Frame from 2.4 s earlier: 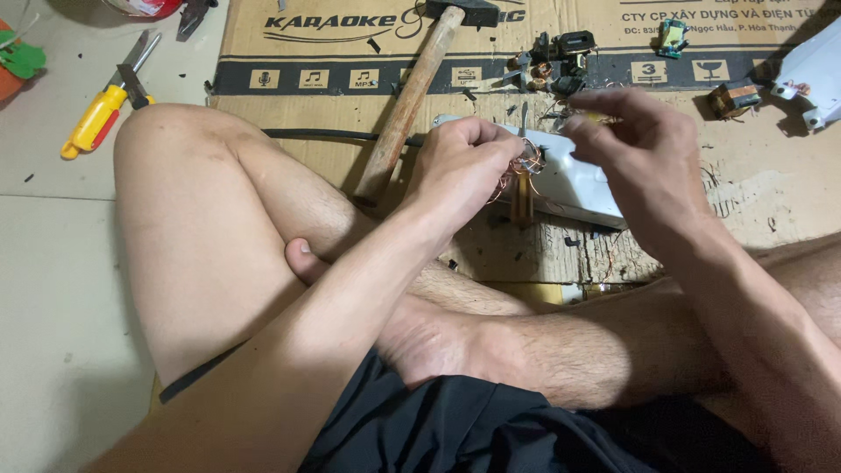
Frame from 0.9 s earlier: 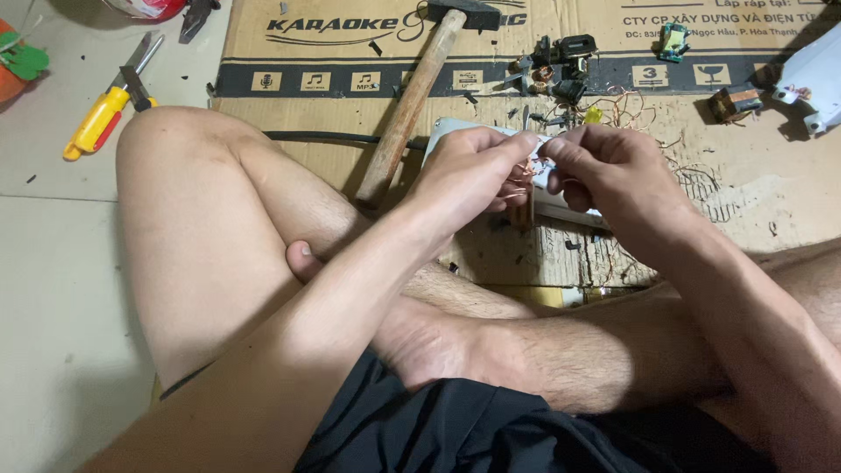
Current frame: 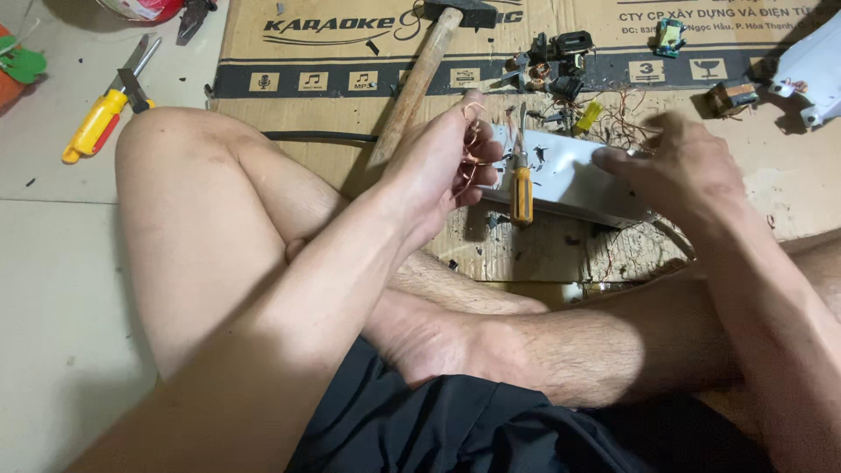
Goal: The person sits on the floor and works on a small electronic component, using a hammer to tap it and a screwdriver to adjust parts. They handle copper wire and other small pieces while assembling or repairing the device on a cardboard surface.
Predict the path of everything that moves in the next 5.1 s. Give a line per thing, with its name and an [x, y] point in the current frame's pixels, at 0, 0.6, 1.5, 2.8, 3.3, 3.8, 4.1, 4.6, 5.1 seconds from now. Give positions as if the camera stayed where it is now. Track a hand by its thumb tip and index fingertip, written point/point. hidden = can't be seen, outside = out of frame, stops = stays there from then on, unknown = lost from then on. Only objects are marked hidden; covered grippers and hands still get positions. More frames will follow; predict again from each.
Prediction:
tangle of copper wire: [472, 147] [580, 135] [612, 93] [550, 130] [511, 68] [556, 49] [570, 47] [485, 98] [533, 72]
left hand: [477, 98]/[494, 134] [576, 104]/[543, 116] [470, 87]/[463, 86] outside/[550, 104] outside/[476, 13] outside/[562, 31] [567, 38]/[538, 63] outside/[504, 32] [502, 60]/[520, 82]
right hand: [596, 156]/[646, 125] [644, 78]/[614, 113] [662, 48]/[647, 71] [570, 42]/[583, 51] [528, 108]/[532, 151] [586, 34]/[555, 38] [616, 4]/[539, 50] [621, 41]/[553, 105] [506, 64]/[506, 52]

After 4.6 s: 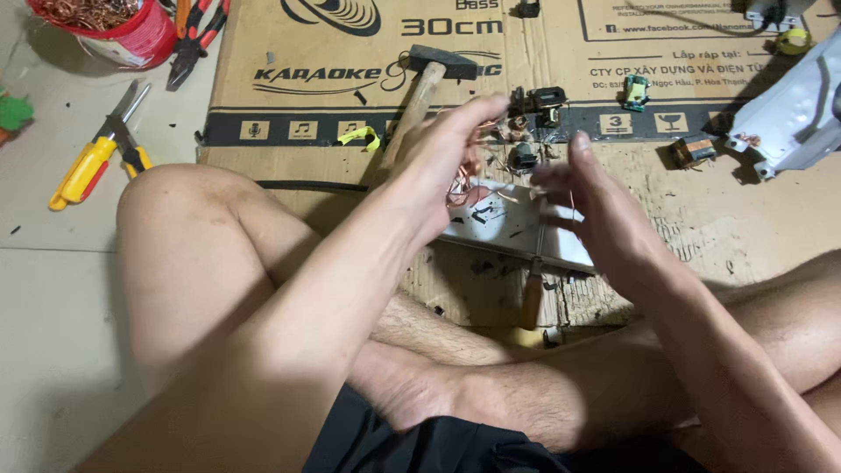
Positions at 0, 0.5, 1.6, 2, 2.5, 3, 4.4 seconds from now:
tangle of copper wire: [465, 181] [510, 167] [347, 143] [299, 129] [247, 114] stops
small dark round component: [524, 156] hidden [523, 158] [513, 152] [499, 169] [497, 174] [430, 154]
left hand: [509, 100]/[483, 108] [481, 142]/[497, 158] [342, 88]/[347, 112] [280, 75]/[246, 72] [501, 164]/[493, 154] [494, 181]/[494, 161] [429, 156]/[428, 156]
right hand: [584, 139]/[528, 176] [483, 161]/[483, 145] [525, 128]/[544, 139] [511, 141]/[511, 130] [497, 191]/[499, 166] [506, 179]/[503, 173] [474, 203]/[485, 168]

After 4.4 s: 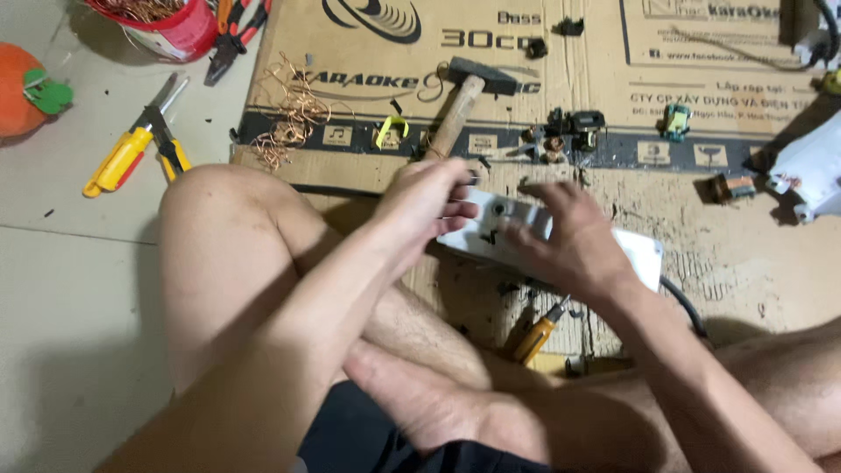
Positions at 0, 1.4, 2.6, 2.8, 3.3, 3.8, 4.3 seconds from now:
wooden-handled hammer: [439, 147] [439, 147] [439, 147] [439, 147] [439, 147] [460, 166] [501, 149]
red tub of copper scrap: [155, 22] outside outside outside [332, 14] stops
small dark round component: [470, 177] [207, 70] hidden hidden hidden [293, 29] [318, 43]
left hand: [471, 181]/[469, 179] [146, 5]/[194, 39] [271, 30]/[278, 28] [312, 55]/[316, 53] [263, 92]/[277, 108] [296, 19]/[277, 8] [378, 147]/[376, 139]
right hand: [510, 229]/[523, 193] [335, 169]/[298, 132] [399, 182]/[411, 174] [399, 186]/[411, 179] [396, 194]/[405, 184] [441, 172]/[437, 131] [474, 158]/[510, 150]

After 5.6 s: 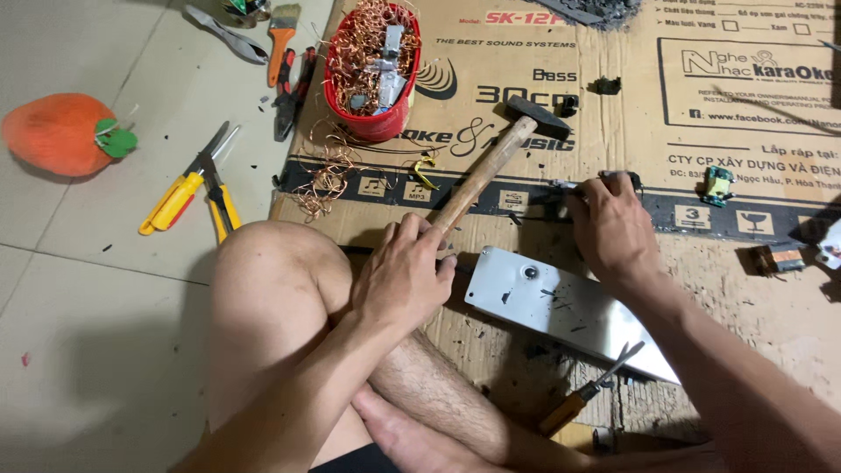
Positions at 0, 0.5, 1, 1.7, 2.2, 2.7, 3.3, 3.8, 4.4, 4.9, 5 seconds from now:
silver metal power supply box: [578, 314] [578, 314] [578, 314] [578, 318] [581, 310] [579, 291] [593, 286] [595, 289] [605, 280] stops
black transformer with yellowish tape: [628, 183] [616, 191] [606, 236] [619, 255] [619, 255] hidden hidden [601, 273] [588, 273] stops
left hand: [452, 267]/[440, 255] [449, 265]/[440, 256] [453, 264]/[445, 253] [600, 277]/[587, 254] [620, 266]/[616, 247] [594, 244]/[580, 237] [608, 234]/[611, 229] [592, 291]/[602, 255] [583, 298]/[586, 281] [582, 265]/[578, 239] [574, 268]/[580, 248]
right hand: [571, 210]/[580, 203] [612, 218]/[621, 186] [645, 253]/[613, 242] [634, 335]/[637, 322] [581, 368]/[608, 294] [594, 344]/[602, 264] [609, 332]/[616, 258] [612, 347]/[633, 274] [646, 327]/[634, 286] [656, 372]/[604, 335] [642, 373]/[607, 341]

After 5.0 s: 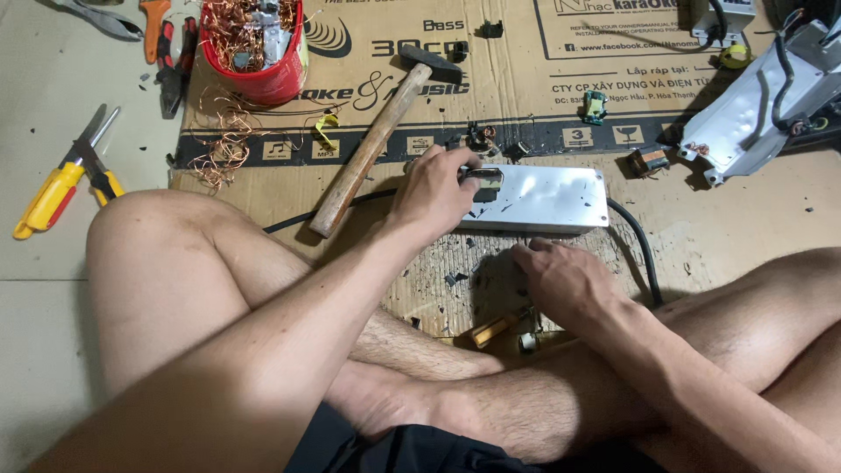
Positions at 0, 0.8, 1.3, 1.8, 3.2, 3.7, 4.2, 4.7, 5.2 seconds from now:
orange-handled screwdriver: [513, 318] [529, 250] [544, 185] [577, 197] [563, 193] [560, 196] [557, 196] [537, 210] [534, 232]
black transformer with yellowish tape: [482, 181] [479, 200] [479, 200] [484, 197] [473, 177] [463, 170] [463, 183] [474, 198] [485, 215]
left hand: [472, 185]/[477, 168] [411, 246]/[405, 242] [431, 244]/[423, 232] [475, 199]/[477, 196] [463, 183]/[463, 175] [453, 175]/[455, 170] [447, 184]/[461, 172] [450, 201]/[468, 201] [505, 303]/[500, 271]
right hand: [546, 271]/[517, 254] [473, 355]/[456, 323] [550, 164]/[536, 187] [592, 162]/[552, 185] [545, 175]/[543, 190] [541, 179]/[541, 190] [539, 180]/[538, 190] [539, 202]/[566, 184] [549, 227]/[552, 223]

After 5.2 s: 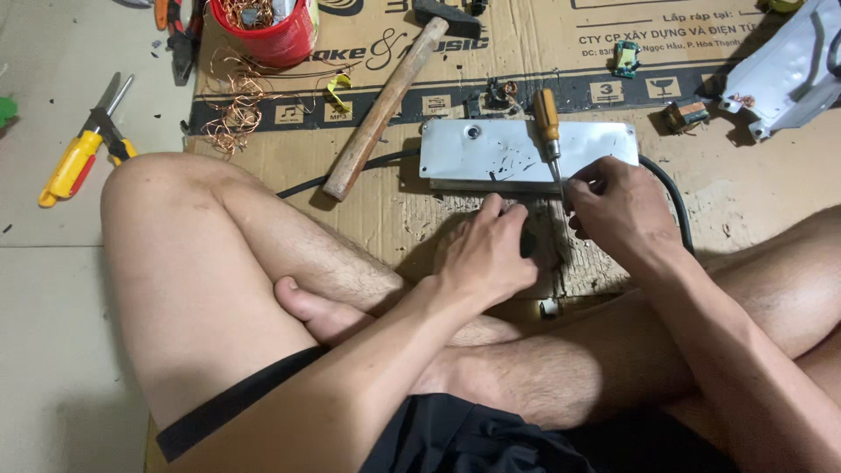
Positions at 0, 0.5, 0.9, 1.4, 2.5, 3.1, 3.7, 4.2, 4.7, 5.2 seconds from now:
wooden-handled hammer: [389, 100] [389, 100] [389, 100] [389, 100] [389, 100] [389, 100] [385, 100] [383, 97] [402, 140] [423, 112]
orange-handled screwdriver: [552, 147] [552, 147] [552, 147] [552, 147] [552, 147] [578, 150] [576, 70] [512, 65] [495, 65] [484, 79]
black transformer with yellowish tape: [507, 168] [521, 186] [510, 193] [507, 202] [508, 187] [499, 146] [479, 148] stops
left hand: [527, 264]/[522, 232] [519, 212]/[518, 167] [515, 214]/[514, 174] [493, 220]/[512, 186] [496, 202]/[493, 166] [504, 164]/[488, 124] [374, 150]/[356, 118] [393, 134]/[374, 150] [416, 137]/[416, 155] [410, 193]/[398, 197]
right hand: [575, 182]/[578, 179] [545, 197]/[527, 169] [524, 208]/[526, 183] [535, 184]/[532, 190] [524, 188]/[521, 188] [548, 133]/[555, 142] [548, 92]/[535, 112] [501, 124]/[518, 120] [492, 132]/[508, 123] [490, 128]/[504, 127]

